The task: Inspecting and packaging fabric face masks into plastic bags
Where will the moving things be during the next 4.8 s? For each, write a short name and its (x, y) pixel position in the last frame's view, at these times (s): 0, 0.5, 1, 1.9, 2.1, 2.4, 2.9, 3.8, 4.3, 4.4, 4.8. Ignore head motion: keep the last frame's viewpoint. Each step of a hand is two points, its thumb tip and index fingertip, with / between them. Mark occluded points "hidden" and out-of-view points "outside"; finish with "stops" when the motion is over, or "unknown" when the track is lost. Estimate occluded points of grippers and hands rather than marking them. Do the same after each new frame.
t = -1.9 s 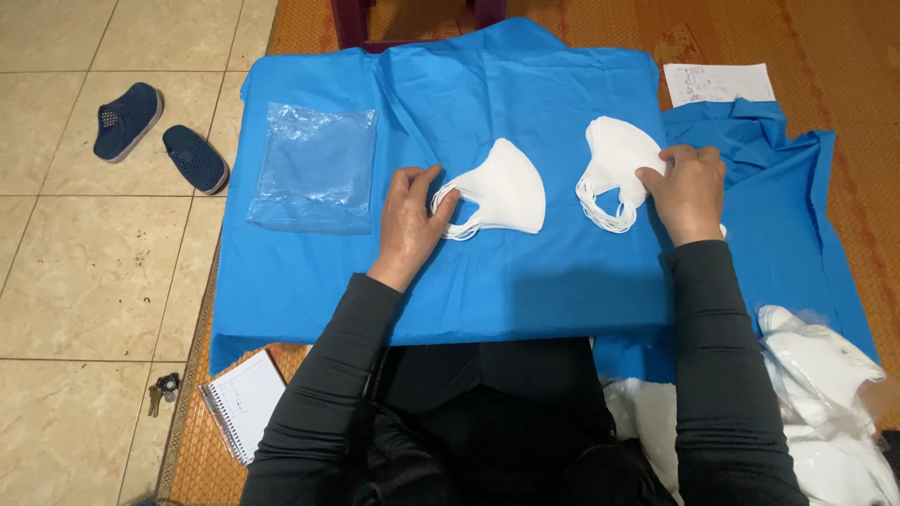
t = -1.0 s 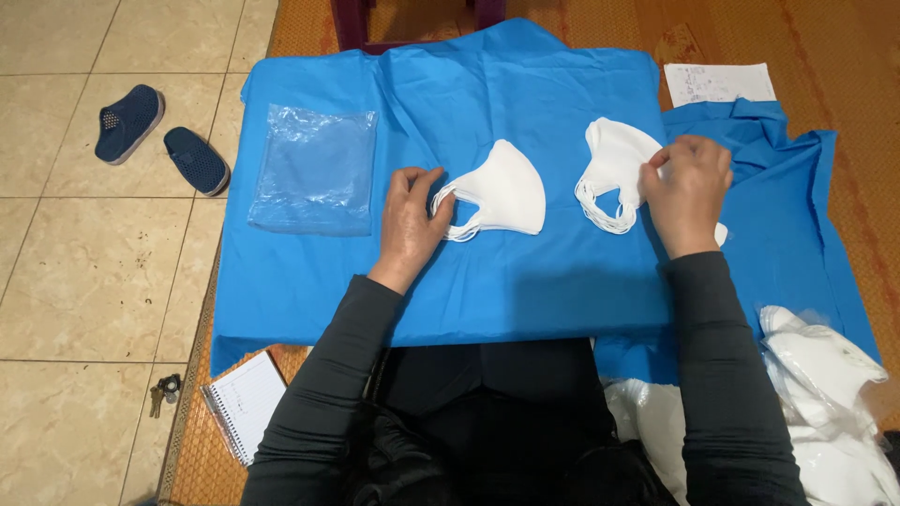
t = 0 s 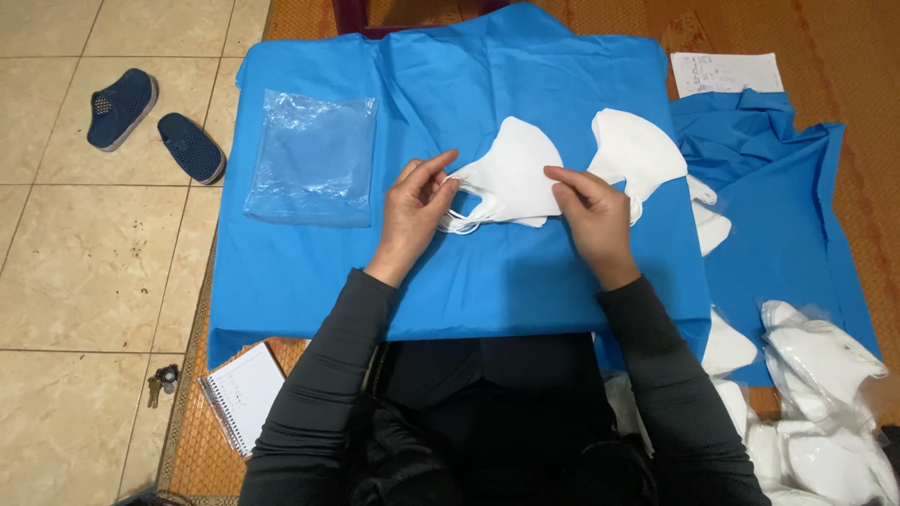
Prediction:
white fabric face mask: (637, 150) (637, 150) (637, 150) (637, 150) (637, 150) (631, 148) (633, 148) (644, 126) (521, 159) (515, 163) (509, 172)
left hand: (456, 183)/(453, 151) (449, 189)/(450, 167) (453, 196)/(449, 170) (459, 187)/(444, 164) (457, 186)/(444, 163) (458, 186)/(444, 163) (458, 187)/(445, 166) (454, 183)/(447, 161) (473, 200)/(461, 150) (463, 188)/(455, 147) (446, 178)/(450, 155)
right hand: (556, 184)/(547, 168) (546, 194)/(534, 175) (547, 200)/(536, 180) (645, 165)/(681, 142) (647, 164)/(679, 139) (649, 164)/(676, 144) (651, 163)/(680, 151) (682, 130)/(688, 125) (568, 164)/(567, 155) (558, 172)/(559, 159) (552, 183)/(552, 159)

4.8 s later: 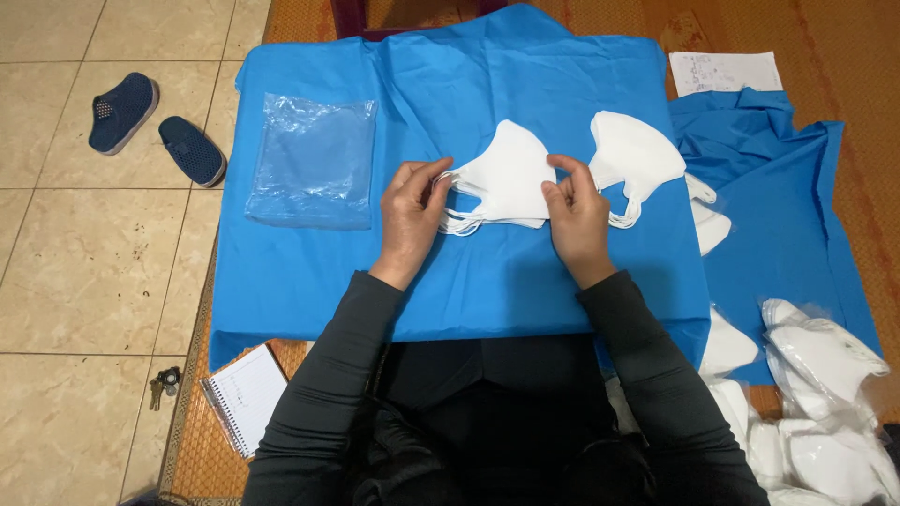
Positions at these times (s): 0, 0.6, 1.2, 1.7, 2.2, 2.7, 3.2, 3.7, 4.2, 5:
white fabric face mask: (636, 152) (636, 152) (636, 152) (636, 152) (630, 145) (628, 145) (628, 147) (627, 148) (589, 130) (510, 167)
left hand: (447, 179)/(450, 156) (447, 183)/(452, 166) (450, 192)/(446, 166) (456, 185)/(441, 157) (455, 183)/(442, 157) (455, 184)/(442, 158) (455, 184)/(442, 158) (456, 185)/(443, 156) (472, 196)/(459, 144) (451, 180)/(443, 145)
right hand: (553, 183)/(552, 159) (541, 190)/(535, 173) (548, 194)/(542, 172) (639, 166)/(667, 124) (638, 166)/(672, 122) (641, 167)/(666, 122) (638, 167)/(668, 124) (640, 163)/(660, 152) (594, 153)/(606, 95) (553, 181)/(542, 159)

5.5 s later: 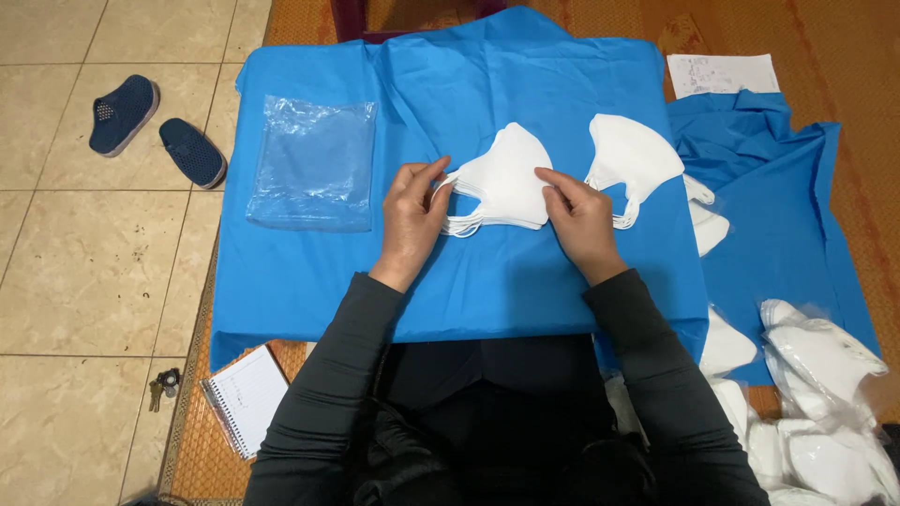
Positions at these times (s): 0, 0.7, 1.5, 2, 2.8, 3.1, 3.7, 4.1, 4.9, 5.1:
white fabric face mask: (633, 155) (633, 155) (627, 152) (626, 155) (621, 151) (623, 147) (601, 147) (509, 170) (508, 172) (505, 178)
left hand: (448, 186)/(447, 158) (459, 194)/(444, 164) (455, 185)/(439, 162) (454, 185)/(441, 164) (455, 184)/(442, 163) (455, 186)/(442, 164) (466, 197)/(458, 156) (468, 202)/(470, 192) (443, 182)/(444, 158) (447, 192)/(448, 164)
right hand: (549, 189)/(536, 168) (554, 191)/(543, 170) (644, 167)/(669, 145) (674, 154)/(677, 149) (645, 162)/(662, 153) (653, 158)/(665, 135) (631, 154)/(641, 152) (545, 176)/(546, 174) (550, 190)/(547, 165) (546, 194)/(537, 175)

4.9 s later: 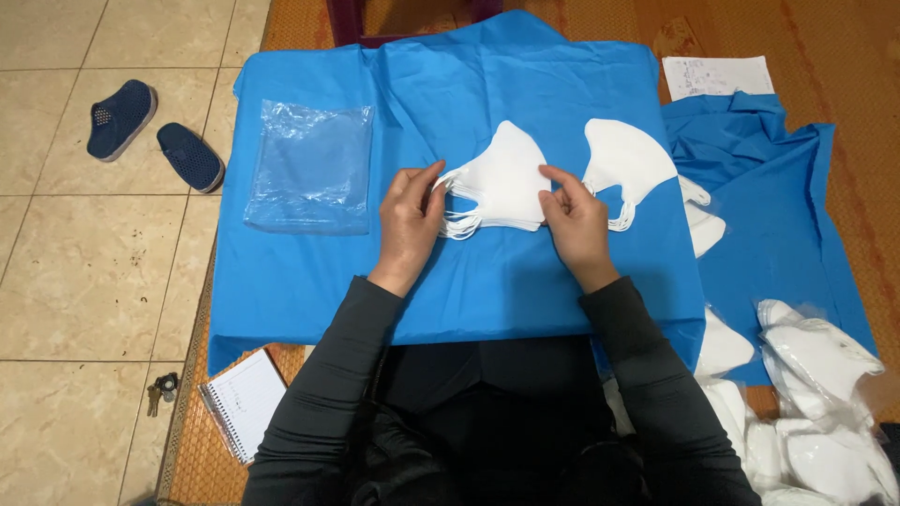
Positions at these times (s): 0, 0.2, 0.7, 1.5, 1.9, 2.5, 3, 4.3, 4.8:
white fabric face mask: (627, 159) (627, 159) (627, 159) (627, 159) (622, 155) (622, 155) (624, 151) (511, 171) (506, 179)
left hand: (440, 186)/(441, 162) (445, 195)/(445, 168) (440, 206)/(444, 176) (456, 188)/(439, 169) (456, 188)/(441, 170) (456, 188)/(441, 169) (456, 188)/(440, 167) (448, 186)/(448, 156) (450, 192)/(447, 166)
right hand: (546, 193)/(544, 168) (542, 197)/(534, 179) (542, 199)/(530, 179) (640, 169)/(658, 146) (633, 166)/(663, 137) (635, 167)/(657, 144) (649, 145)/(667, 144) (552, 186)/(559, 157) (546, 192)/(541, 172)

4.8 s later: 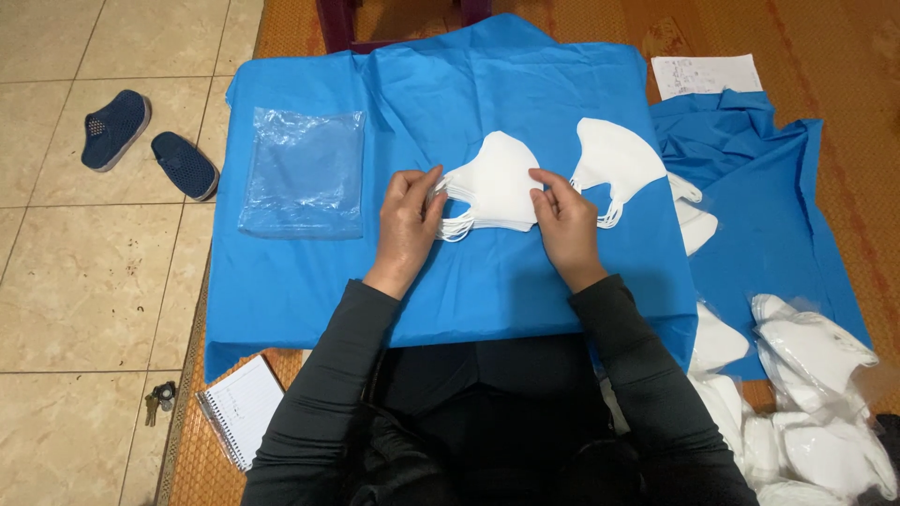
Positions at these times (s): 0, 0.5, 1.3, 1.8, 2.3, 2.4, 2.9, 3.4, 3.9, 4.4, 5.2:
white fabric face mask: (617, 157) (617, 157) (617, 157) (617, 157) (617, 157) (617, 157) (609, 151) (610, 151) (610, 149) (543, 133) (494, 177)
left hand: (442, 194)/(438, 168) (452, 200)/(436, 170) (436, 206)/(438, 177) (453, 194)/(432, 167) (450, 191)/(431, 165) (450, 190)/(430, 165) (447, 190)/(426, 161) (447, 189)/(423, 160) (451, 192)/(426, 157) (455, 209)/(447, 155) (436, 191)/(438, 164)
right hand: (537, 192)/(532, 172) (529, 195)/(519, 180) (531, 198)/(520, 183) (552, 192)/(547, 169) (632, 171)/(654, 139) (629, 170)/(649, 137) (628, 166)/(647, 133) (628, 167)/(655, 125) (637, 159)/(650, 139) (595, 138)/(602, 116) (536, 186)/(530, 164)

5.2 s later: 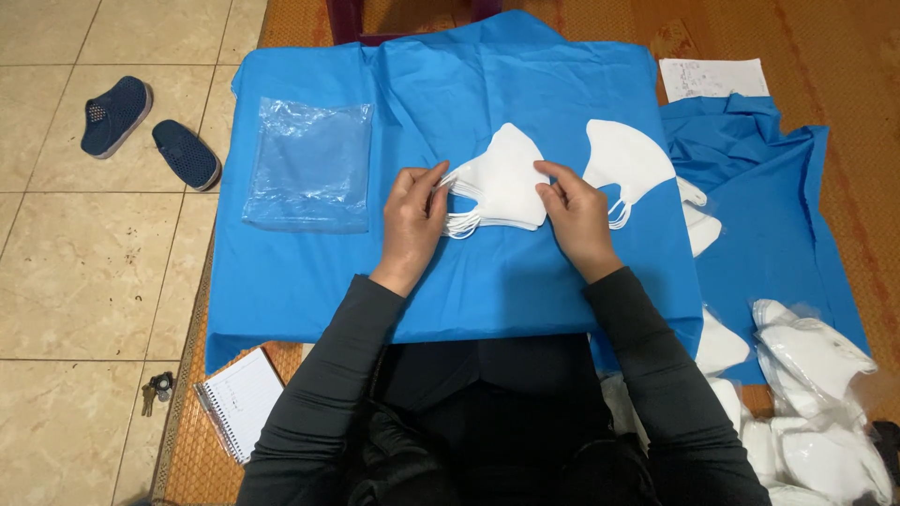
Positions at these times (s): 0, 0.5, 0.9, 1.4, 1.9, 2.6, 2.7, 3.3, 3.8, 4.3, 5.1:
white fabric face mask: (627, 159) (627, 159) (627, 159) (627, 159) (618, 153) (577, 143) (552, 145) (513, 168) (508, 174) stops
left hand: (443, 188)/(445, 162) (442, 201)/(444, 168) (457, 196)/(439, 163) (456, 187)/(437, 161) (456, 186)/(437, 160) (470, 201)/(448, 147) (472, 210)/(451, 144) (445, 185)/(436, 147) (445, 187)/(445, 159) (447, 192)/(444, 170) (457, 193)/(434, 164)
right hand: (543, 186)/(538, 164) (539, 189)/(526, 175) (553, 184)/(544, 163) (639, 170)/(658, 135) (636, 169)/(660, 130) (617, 135)/(617, 128) (591, 146)/(589, 141) (555, 178)/(559, 143) (549, 185)/(541, 163) (540, 184)/(531, 166) (547, 190)/(541, 167)

